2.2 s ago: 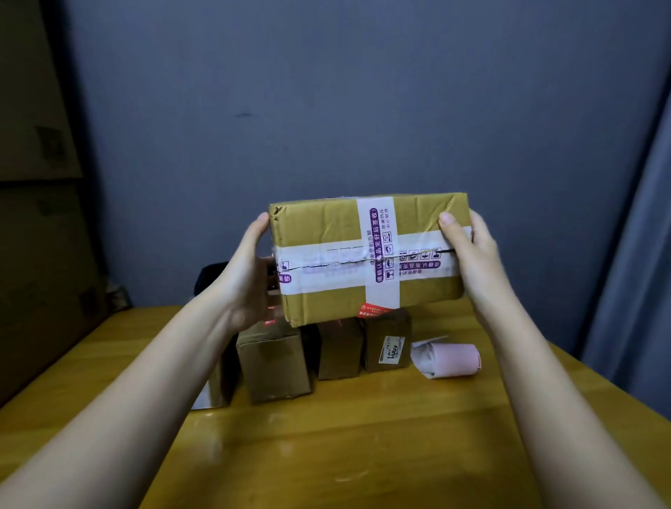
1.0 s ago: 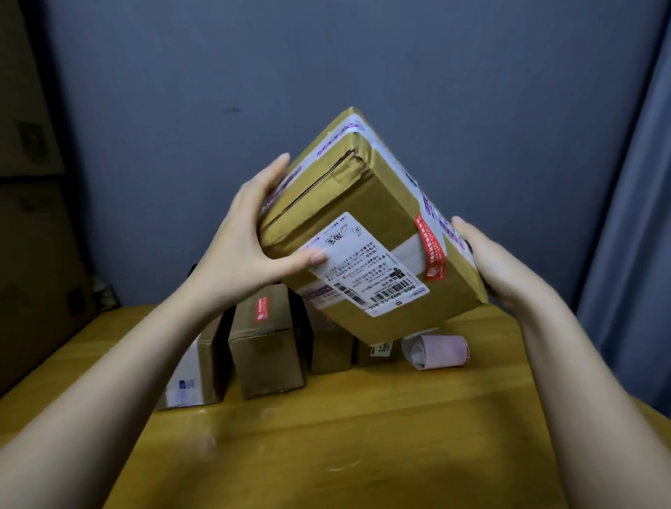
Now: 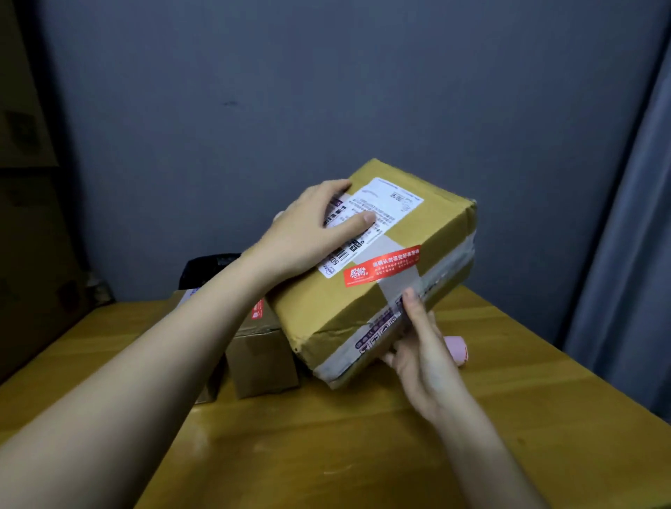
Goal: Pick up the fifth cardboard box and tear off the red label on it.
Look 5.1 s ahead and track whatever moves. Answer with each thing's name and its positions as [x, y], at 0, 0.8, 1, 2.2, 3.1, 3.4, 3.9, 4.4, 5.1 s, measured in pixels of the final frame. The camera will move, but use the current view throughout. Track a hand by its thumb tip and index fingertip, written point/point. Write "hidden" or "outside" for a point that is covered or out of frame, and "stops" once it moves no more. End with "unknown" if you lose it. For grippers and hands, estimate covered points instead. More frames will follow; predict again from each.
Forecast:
large cardboard box with crossed white tape: [372, 273] [400, 278] [400, 291] [370, 422] [368, 423] [368, 422] [369, 419] [370, 422] [369, 425]
red label sticker: [382, 267] [382, 267] [382, 267] [382, 267] [382, 267] [382, 267] [381, 387] [381, 388] [386, 390]
left hand: [376, 212]/[352, 178] [371, 333]/[331, 245] [348, 318]/[312, 247] [312, 407]/[302, 345] [324, 450]/[305, 364] [326, 454]/[306, 366] [325, 451]/[306, 365] [327, 454]/[305, 364] [326, 458]/[305, 366]
right hand: [401, 296]/[391, 282] [456, 312]/[423, 294] [473, 334]/[439, 314] [399, 482]/outside [422, 403]/[419, 380] [417, 400]/[419, 393] [417, 399]/[419, 406] [413, 404]/[420, 409] [411, 407]/[438, 393]

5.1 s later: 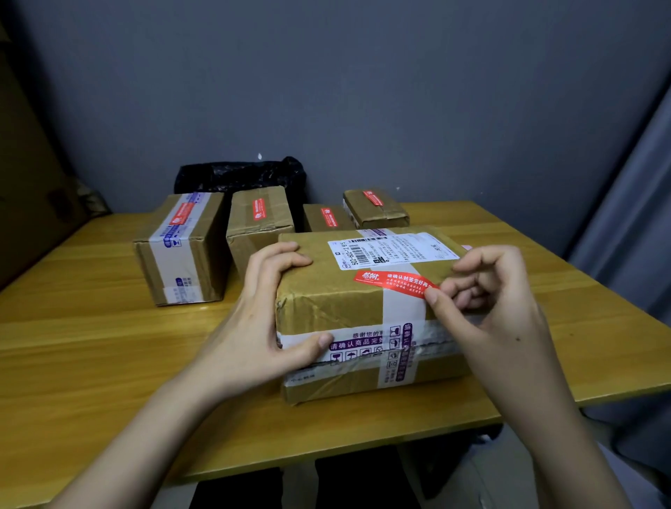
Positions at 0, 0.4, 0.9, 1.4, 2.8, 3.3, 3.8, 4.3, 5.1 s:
large cardboard box with crossed white tape: [377, 311] [379, 311] [383, 312] [383, 311] [357, 278] [347, 271] stops
red label sticker: [395, 281] [398, 289] [387, 266] [398, 213] [417, 153] [363, 144] [350, 145] [340, 191] [343, 153]
left hand: [335, 335]/[312, 255] [335, 341]/[314, 259] [337, 345]/[314, 262] [332, 341]/[311, 260] [291, 198]/[287, 213] [300, 162]/[294, 172] [330, 147]/[319, 172] [319, 174]/[303, 190] [318, 146]/[302, 170]
right hand: [424, 292]/[456, 273] [425, 291]/[455, 268] [405, 230]/[414, 206] [443, 192]/[457, 175] [423, 159]/[422, 143] [390, 142]/[390, 129] [381, 141]/[377, 127] [366, 178]/[362, 173] [366, 153]/[380, 169]

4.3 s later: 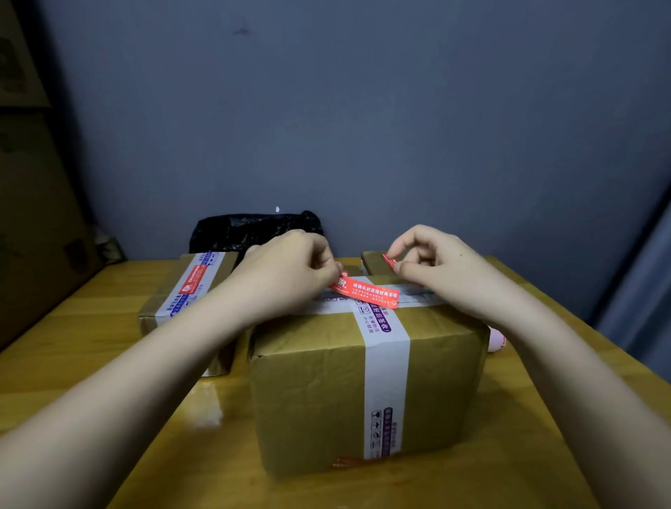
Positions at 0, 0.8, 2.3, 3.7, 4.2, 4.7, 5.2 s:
large cardboard box with crossed white tape: [368, 369] [368, 369] [368, 369] [366, 369] [366, 369] [367, 357] [342, 297]
red label sticker: [366, 292] [372, 256] [368, 294] [373, 303] [373, 303] [373, 303] hidden
left hand: [341, 258]/[324, 276] [341, 231]/[323, 256] [336, 271]/[328, 270] [338, 321]/[336, 286] [382, 353]/[378, 268] [380, 334]/[374, 258] [303, 304]/[310, 267]
right hand: [391, 262]/[388, 258] [392, 240]/[408, 259] [398, 278]/[402, 273] [430, 271]/[421, 264] [434, 286]/[427, 271] [477, 257]/[433, 271] [434, 309]/[445, 253]

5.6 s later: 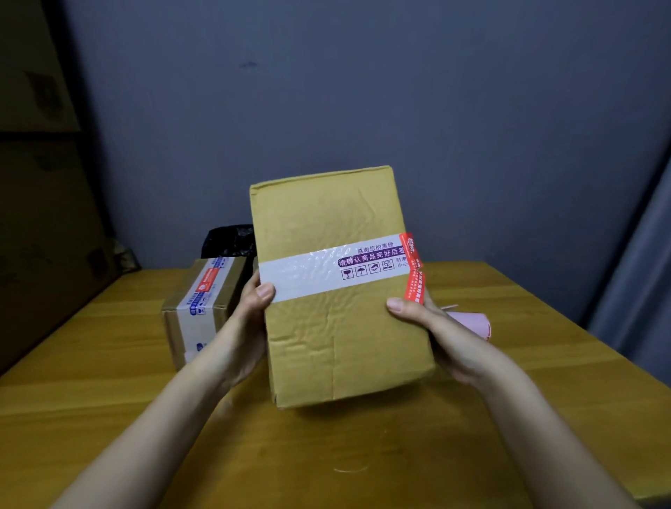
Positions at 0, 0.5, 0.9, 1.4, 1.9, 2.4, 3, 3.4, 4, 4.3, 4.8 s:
large cardboard box with crossed white tape: [338, 285] [385, 312] [369, 357] [355, 350] [346, 359] [341, 357] [343, 356] [344, 356] stops
red label sticker with a small tear: [414, 268] [414, 268] [414, 268] [414, 268] [414, 268] [414, 268] [353, 286] [351, 287] [356, 288] [351, 288] [351, 274]
left hand: [291, 294]/[302, 268] [240, 255]/[251, 192] unknown
right hand: [388, 310]/[381, 269] [454, 322]/[415, 256] [423, 348]/[398, 327] [393, 326]/[361, 261] [394, 301]/[391, 280] [378, 286]/[382, 281] [385, 283]/[388, 286] [380, 289]/[386, 294] [359, 287]/[381, 287] [350, 283]/[374, 280] [345, 272]/[374, 267]

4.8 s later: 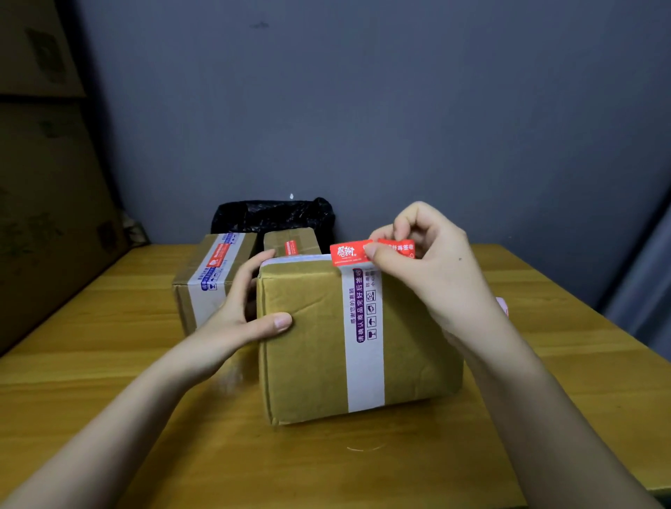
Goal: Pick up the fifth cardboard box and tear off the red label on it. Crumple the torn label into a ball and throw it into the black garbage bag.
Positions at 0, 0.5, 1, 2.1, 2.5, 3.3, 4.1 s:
large cardboard box with crossed white tape: [360, 336] [346, 348] [352, 345] stops
red label sticker with a small tear: [372, 252] [383, 236] [362, 218] [313, 155] [305, 147] [308, 149] [296, 148]
left hand: [289, 324]/[278, 245] [261, 376]/[260, 253] [299, 239]/[308, 216] [315, 175]/[315, 163] [314, 161]/[308, 152] [316, 161]/[304, 149] [304, 158]/[296, 150]
right hand: [366, 249]/[399, 244] [379, 234]/[408, 225] [364, 220]/[390, 210] [324, 165]/[319, 137] [311, 157]/[309, 158] [316, 152]/[316, 159] [301, 157]/[302, 158]

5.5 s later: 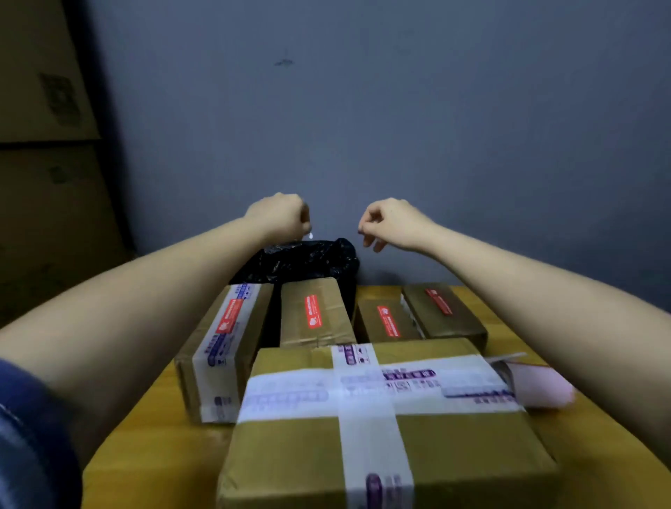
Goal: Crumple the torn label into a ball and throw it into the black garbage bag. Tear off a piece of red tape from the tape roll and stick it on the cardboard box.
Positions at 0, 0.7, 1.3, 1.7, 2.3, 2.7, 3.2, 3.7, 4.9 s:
pink roll of red tape labels: [537, 385] [537, 385] [500, 383] [539, 378] [562, 382] [557, 384] [557, 385] [559, 386] [555, 381]
left hand: [306, 225]/[304, 229] [628, 231]/[623, 243] [591, 373]/[530, 353] [563, 382]/[520, 359] [548, 383]/[529, 347] [559, 397]/[546, 356] [559, 396]/[539, 358] [561, 399]/[550, 360] [557, 385]/[542, 359]
right hand: [363, 228]/[363, 236] [553, 303]/[550, 311] [559, 360]/[555, 364] [563, 380]/[564, 360] [583, 377]/[577, 351] [576, 383]/[569, 361] [573, 380]/[579, 363] [576, 379]/[573, 362] [572, 387]/[575, 375]

